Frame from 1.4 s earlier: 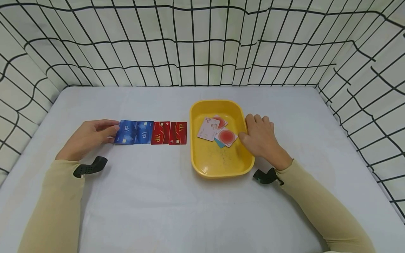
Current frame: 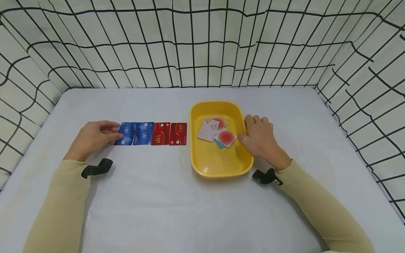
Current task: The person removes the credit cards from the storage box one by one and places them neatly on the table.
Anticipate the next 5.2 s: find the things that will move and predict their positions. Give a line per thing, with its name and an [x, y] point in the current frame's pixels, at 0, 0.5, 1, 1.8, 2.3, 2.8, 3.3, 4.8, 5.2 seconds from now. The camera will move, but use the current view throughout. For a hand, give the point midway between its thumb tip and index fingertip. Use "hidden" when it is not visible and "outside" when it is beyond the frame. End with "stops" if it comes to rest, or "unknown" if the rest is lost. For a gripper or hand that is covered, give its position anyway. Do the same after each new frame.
left hand: [115, 132] [118, 118] [141, 104] [182, 103] [198, 110] [205, 116] [208, 124] [209, 131] [209, 131]

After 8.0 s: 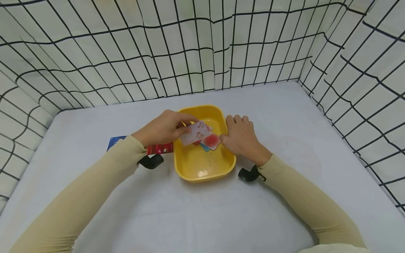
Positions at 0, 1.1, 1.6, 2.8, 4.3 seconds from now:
pale pink floral card: [195, 133] [171, 123] [159, 126] [157, 150] [164, 164]
left hand: [187, 128] [160, 120] [147, 123] [145, 150] [152, 160]

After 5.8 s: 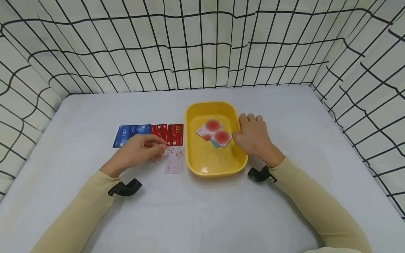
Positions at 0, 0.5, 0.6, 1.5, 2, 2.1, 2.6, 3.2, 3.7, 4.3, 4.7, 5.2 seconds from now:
left hand: [159, 148] [159, 143] [159, 142] [173, 128] [182, 121] [184, 119] [196, 113] [205, 112] [211, 114] [210, 123] stops

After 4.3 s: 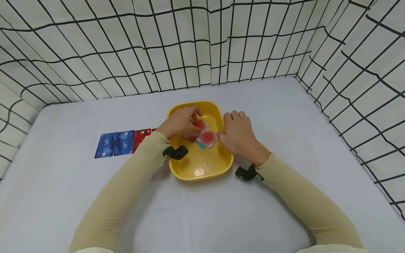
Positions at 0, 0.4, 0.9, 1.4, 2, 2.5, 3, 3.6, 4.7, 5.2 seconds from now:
left hand: [194, 124] [194, 125] [196, 127] [197, 127] [195, 126] [193, 123] [192, 125] [191, 123] [185, 122] [184, 124]

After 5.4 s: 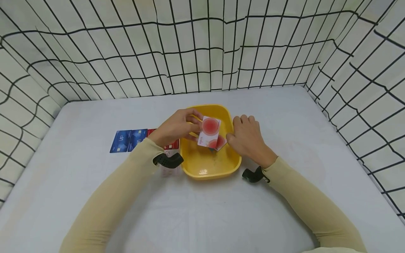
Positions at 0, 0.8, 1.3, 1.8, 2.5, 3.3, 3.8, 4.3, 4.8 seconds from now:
white card with red circles: [209, 132] [201, 133] [192, 134] [182, 138] [167, 143] [157, 148] [154, 151] [151, 154] [151, 158]
left hand: [196, 125] [187, 127] [177, 128] [167, 133] [154, 138] [143, 142] [139, 146] [137, 149] [139, 151]

